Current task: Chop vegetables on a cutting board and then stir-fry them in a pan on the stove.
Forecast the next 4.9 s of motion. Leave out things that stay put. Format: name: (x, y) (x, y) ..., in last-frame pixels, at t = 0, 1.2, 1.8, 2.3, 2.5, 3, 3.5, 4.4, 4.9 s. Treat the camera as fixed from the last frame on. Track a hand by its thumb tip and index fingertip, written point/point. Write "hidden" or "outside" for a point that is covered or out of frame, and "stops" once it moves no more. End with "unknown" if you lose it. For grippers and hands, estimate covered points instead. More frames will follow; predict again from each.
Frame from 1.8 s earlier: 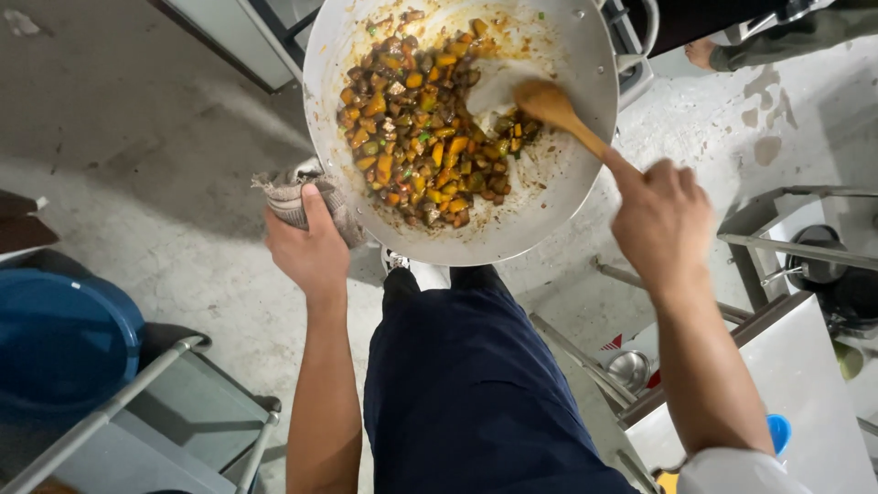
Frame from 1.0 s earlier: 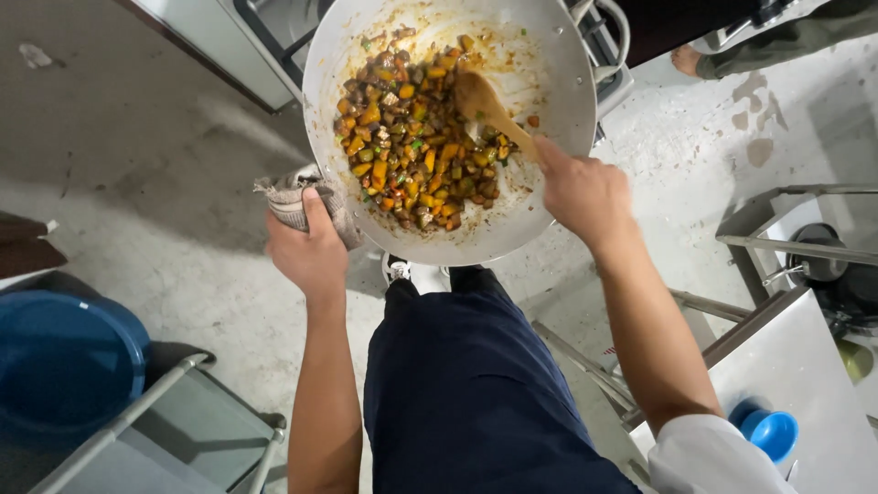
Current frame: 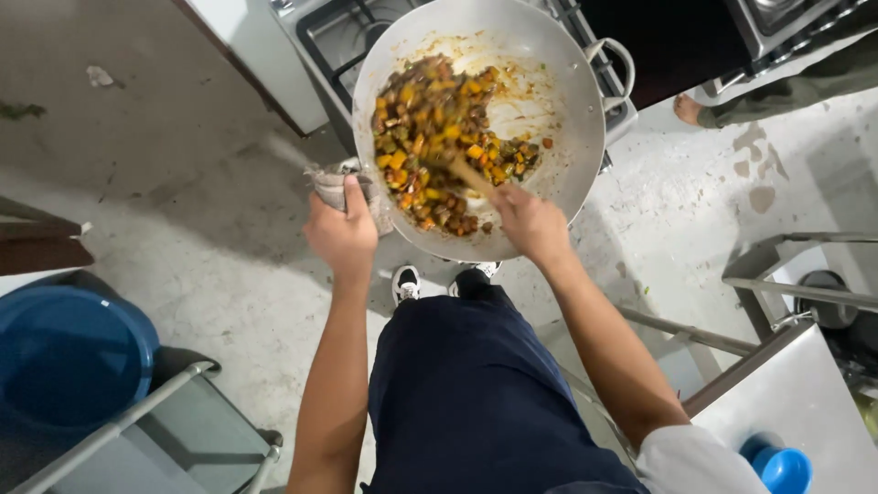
wooden spoon: (471, 177) (545, 82) (494, 162) (475, 181) (530, 221) (508, 169) (502, 148) (406, 127) (586, 192)
right hand: (495, 206)/(500, 199) (605, 117)/(598, 108) (555, 159)/(514, 146) (546, 234)/(518, 199) (611, 253)/(574, 227) (579, 215)/(562, 198) (561, 175)/(549, 158) (458, 107)/(460, 93) (658, 188)/(622, 183)

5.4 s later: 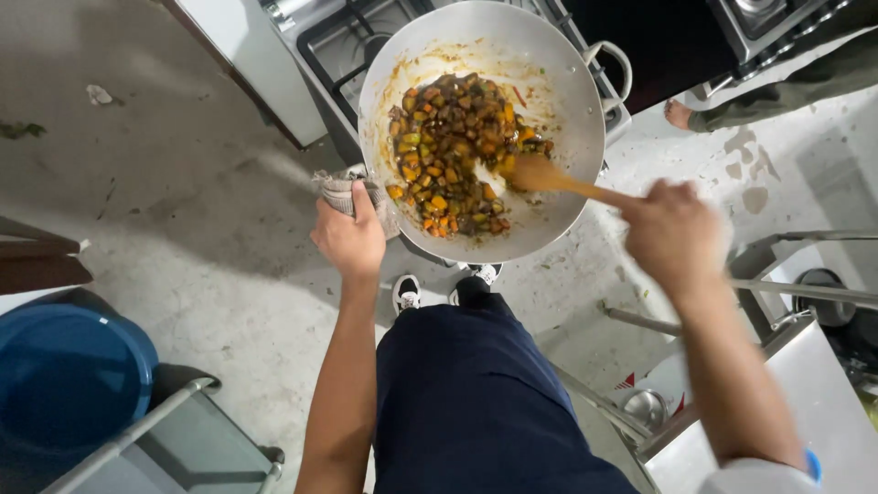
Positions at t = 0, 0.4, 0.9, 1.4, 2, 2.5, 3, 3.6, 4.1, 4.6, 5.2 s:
wooden spoon: (569, 185) (515, 155) (506, 114) (481, 181) (448, 240) (499, 258) (556, 228) (499, 149) (548, 192) (552, 120) (435, 115)
right hand: (636, 211)/(613, 198) (568, 173)/(550, 161) (552, 137)/(540, 123) (550, 208)/(519, 194) (528, 289)/(494, 245) (579, 298)/(537, 272) (621, 250)/(572, 229) (535, 196)/(529, 171) (560, 245)/(568, 236) (588, 175)/(587, 164) (476, 73)/(449, 86)

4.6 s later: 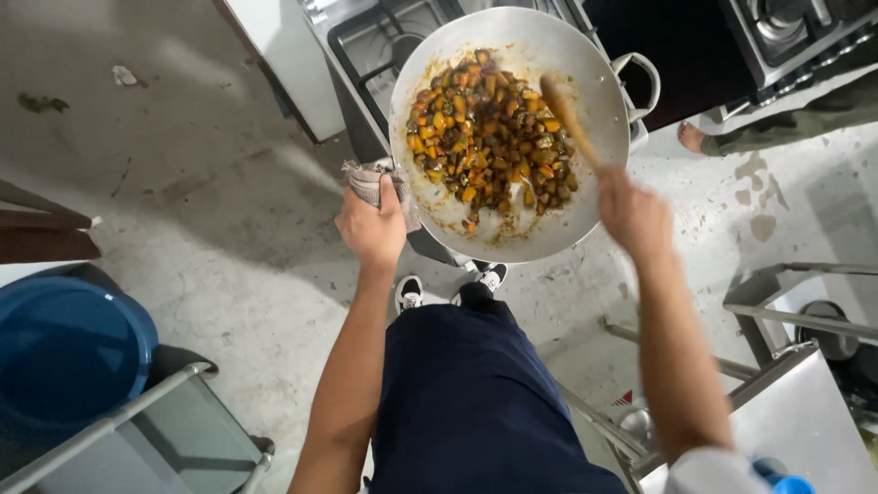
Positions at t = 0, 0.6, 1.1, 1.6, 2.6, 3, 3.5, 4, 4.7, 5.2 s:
wooden spoon: (573, 129) (460, 115) (598, 49) (496, 144) (645, 168) (580, 161) (554, 156) (541, 202) (580, 58) (461, 194)
gray cloth: (370, 182) (368, 171) (367, 171) (364, 174) (365, 178) (354, 174) (359, 175) (366, 185) (363, 179) (366, 186)
metal wok with vegetables: (509, 134) (513, 143) (509, 140) (509, 136) (511, 137) (494, 137) (487, 140) (512, 137) (507, 141) (509, 145)
right hand: (605, 185)/(605, 174) (504, 76)/(476, 88) (661, 52)/(635, 38) (554, 119)/(516, 123) (680, 181)/(672, 171) (621, 195)/(603, 173) (594, 172)/(582, 153) (575, 225)/(583, 204) (629, 75)/(616, 64) (498, 188)/(503, 167)

